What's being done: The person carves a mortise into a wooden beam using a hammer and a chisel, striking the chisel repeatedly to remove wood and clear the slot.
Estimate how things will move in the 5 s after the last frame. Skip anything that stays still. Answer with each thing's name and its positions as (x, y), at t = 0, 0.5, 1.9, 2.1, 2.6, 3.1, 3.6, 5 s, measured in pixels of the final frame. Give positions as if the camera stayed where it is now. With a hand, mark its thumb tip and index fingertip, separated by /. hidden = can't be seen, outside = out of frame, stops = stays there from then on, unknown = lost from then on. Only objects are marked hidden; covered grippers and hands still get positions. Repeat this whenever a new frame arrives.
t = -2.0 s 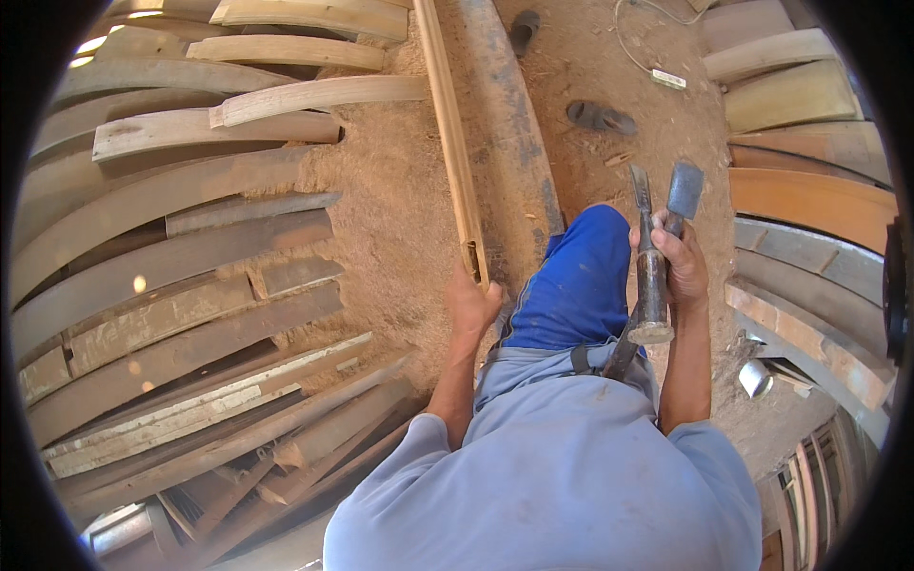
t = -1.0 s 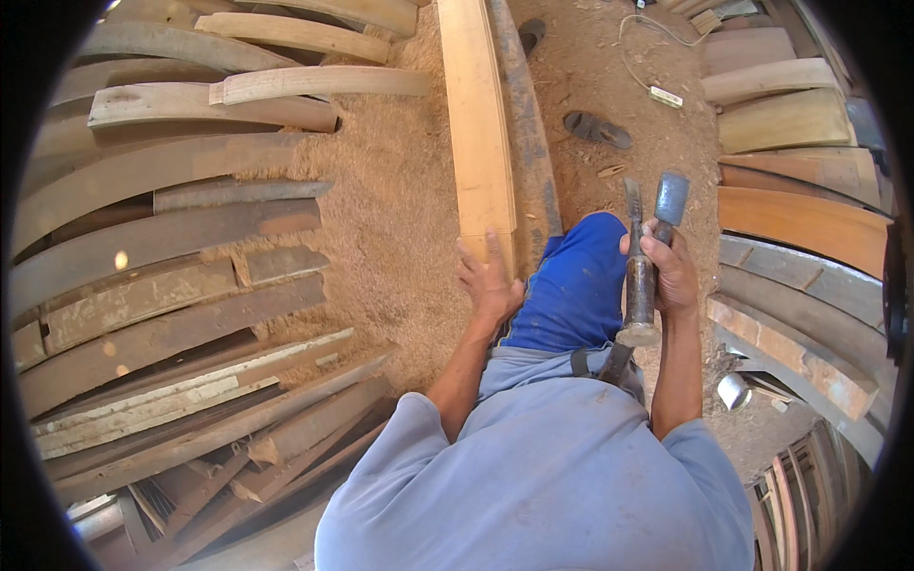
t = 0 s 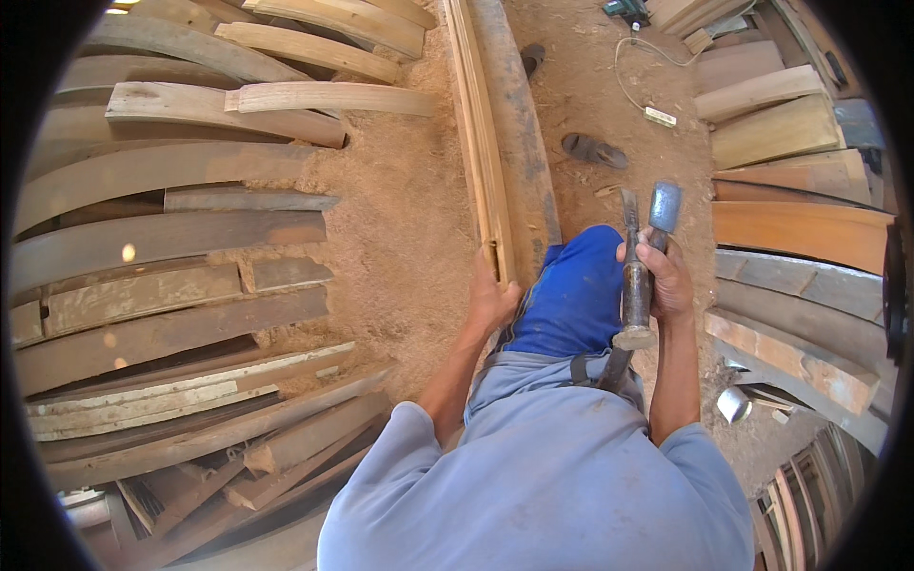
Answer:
long grooved wooden beam: (478, 128) (458, 141) stops
chisel with worn wooden handle: (634, 278) (627, 281) (493, 180) (493, 199) (488, 201) (487, 198) (484, 210) (484, 197)
axe-shaped iron hammer: (658, 236) (655, 238) (705, 203) (570, 162) (561, 148) (575, 143) (557, 153) (542, 146)
left hand: (509, 281)/(486, 242) (546, 281)/(514, 233) (528, 174)/(510, 169) (531, 187)/(522, 167) (524, 188)/(516, 158) (520, 191)/(512, 157) (520, 197)/(510, 164) (519, 187)/(511, 166)
right hand: (642, 244)/(640, 243) (633, 246)/(631, 246) (608, 229)/(624, 200) (579, 203)/(597, 185) (565, 195)/(589, 183) (570, 194)/(582, 169) (564, 203)/(577, 181) (568, 186)/(581, 164)

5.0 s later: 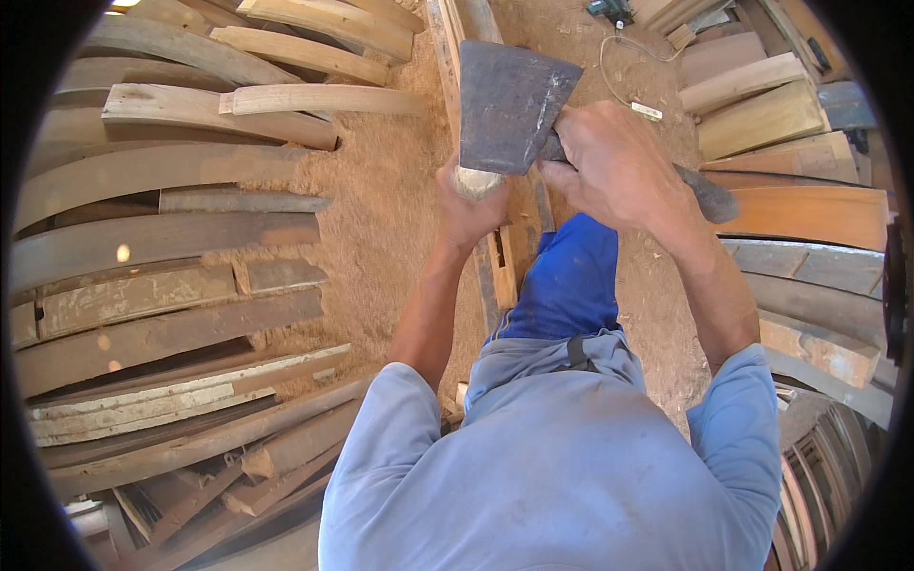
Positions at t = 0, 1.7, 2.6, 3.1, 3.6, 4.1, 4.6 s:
long grooved wooden beam: (453, 71) (453, 71) (453, 71) (467, 134) (455, 146) (465, 140) (490, 120)
chisel with worn wooden handle: (477, 181) (460, 216) (508, 208) (561, 259) (561, 241) (563, 243) (612, 238)
axe-shaped iron hammer: (531, 126) (501, 154) (570, 198) (603, 259) (602, 244) (604, 241) (649, 231)
left hand: (511, 170)/(502, 151) (494, 201)/(483, 184) (497, 178)/(476, 163) (487, 279)/(472, 258) (475, 280)/(465, 264) (487, 280)/(467, 264) (529, 279)/(490, 241)
right hand: (558, 162)/(569, 142) (546, 176)/(537, 157) (556, 233)/(559, 226) (587, 274)/(590, 279) (590, 258)/(590, 259) (594, 254)/(592, 259) (638, 248)/(642, 252)

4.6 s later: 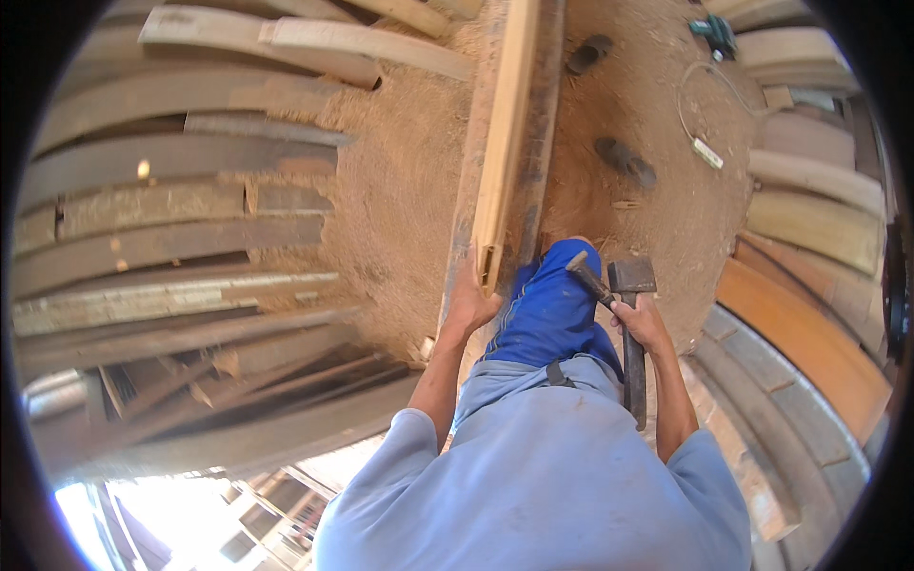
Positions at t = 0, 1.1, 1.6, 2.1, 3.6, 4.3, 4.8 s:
long grooved wooden beam: (504, 128) (505, 39) (506, 10) outside outside outside outside
chisel with worn wooden handle: (593, 283) (643, 337) (666, 337) (688, 214) outside outside outside
axe-shaped iron hammer: (633, 293) (672, 342) (679, 336) (710, 238) outside hidden hidden
left hand: (496, 290)/(472, 242) (488, 280)/(467, 242) (472, 184)/(448, 169) (516, 26)/(480, 14) (529, 11)/(496, 7) outside outside
right hand: (613, 304)/(616, 309) (656, 350)/(662, 353) (661, 340)/(665, 343) (693, 236)/(694, 248) outside/(684, 7) outside unknown

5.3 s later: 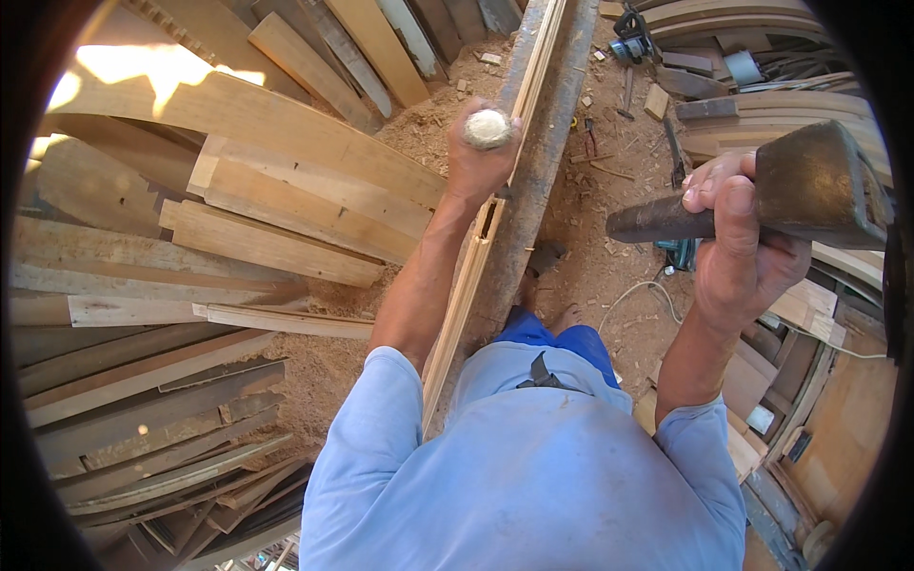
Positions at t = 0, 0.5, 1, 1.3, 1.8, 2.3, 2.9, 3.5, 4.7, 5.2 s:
chisel with worn wooden handle: (488, 134) (485, 135) (488, 148) (493, 150) (492, 157) (493, 167) (488, 164) (484, 154) (472, 146) (505, 156)
axe-shaped iron hammer: (793, 193) (766, 161) (655, 113) (584, 101) (605, 91) (576, 119) (581, 107) (562, 112) (669, 119) (680, 131)
left hand: (521, 122)/(502, 122) (518, 126)/(501, 128) (522, 144)/(505, 135) (524, 146)/(511, 131) (524, 152)/(508, 138) (527, 163)/(507, 141) (520, 161)/(511, 144) (522, 148)/(509, 139) (501, 132)/(486, 136) (532, 148)/(518, 141)
right hand: (733, 189)/(735, 163) (683, 168)/(684, 162) (605, 151)/(613, 134) (582, 142)/(594, 130) (586, 138)/(589, 116) (583, 159)/(588, 142) (587, 156)/(599, 140) (581, 152)/(596, 141) (626, 160)/(623, 144) (623, 165)/(620, 145)

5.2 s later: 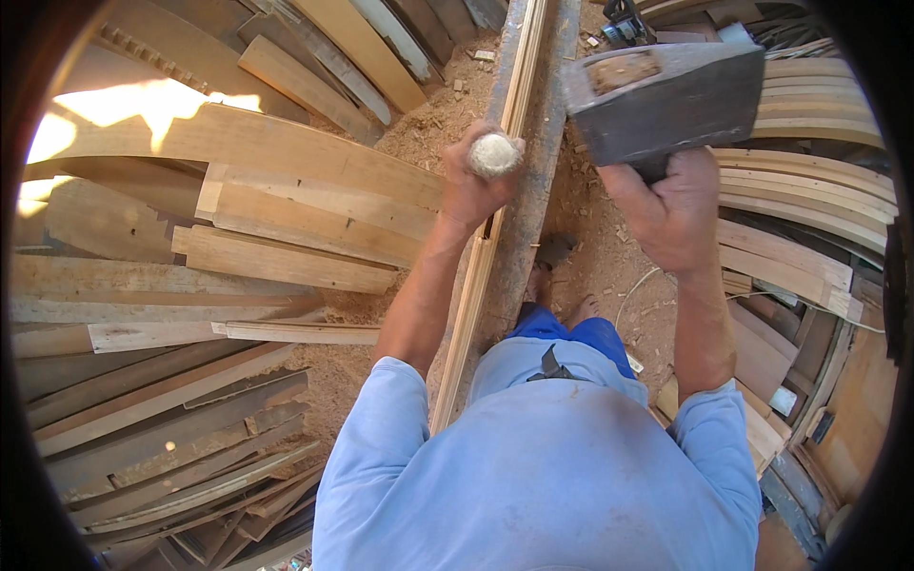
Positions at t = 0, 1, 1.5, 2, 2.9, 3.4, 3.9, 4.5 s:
long grooved wooden beam: (486, 236) (486, 236) (486, 236) (488, 215) (466, 224) (464, 222) (512, 222) (518, 223)
chisel with worn wooden handle: (494, 157) (550, 187) (591, 244) (612, 274) (603, 278) (601, 275) (608, 271) (612, 273)
axe-shaped iron hammer: (660, 114) (622, 156) (607, 219) (626, 228) (613, 237) (610, 231) (619, 229) (622, 228)
left hand: (520, 146)/(506, 141) (564, 207)/(568, 174) (626, 304)/(641, 280) (488, 204)/(477, 203) (461, 259)/(443, 234) (460, 259)/(445, 236) (524, 295)/(495, 240) (526, 297)/(498, 242)
right hand: (603, 158)/(600, 137) (597, 190)/(602, 186) (599, 235)/(599, 237) (609, 243)/(611, 240) (598, 248)/(600, 249) (596, 241)/(593, 247) (604, 240)/(601, 244) (608, 240)/(604, 246)

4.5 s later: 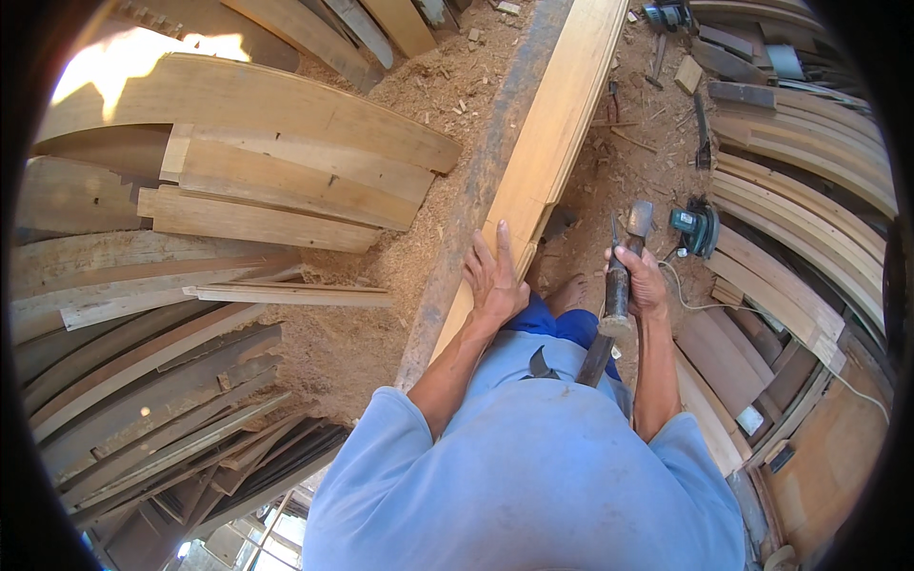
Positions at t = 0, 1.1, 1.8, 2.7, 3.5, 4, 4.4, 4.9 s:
long grooved wooden beam: (524, 208) (527, 194) (498, 203) (518, 272) stops
chisel with worn wooden handle: (617, 283) (619, 284) (610, 280) (532, 128) (527, 197) (535, 123) (524, 124) (519, 135)
axe-shaped iron hammer: (637, 237) (641, 243) (631, 239) (730, 235) (739, 267) (663, 146) (664, 174) (653, 163)
left hand: (519, 286)/(498, 224) (534, 250)/(517, 222) (490, 254)/(478, 207) (589, 118)/(572, 106) (563, 91)/(548, 88) (564, 119)/(551, 109) (555, 121)/(542, 117) (557, 121)/(540, 120)
right hand: (620, 246)/(614, 250) (622, 253)/(620, 252) (614, 248)/(607, 250) (705, 239)/(692, 225) (797, 242)/(788, 218) (651, 154)/(642, 103) (659, 188)/(653, 134) (654, 189)/(645, 136)

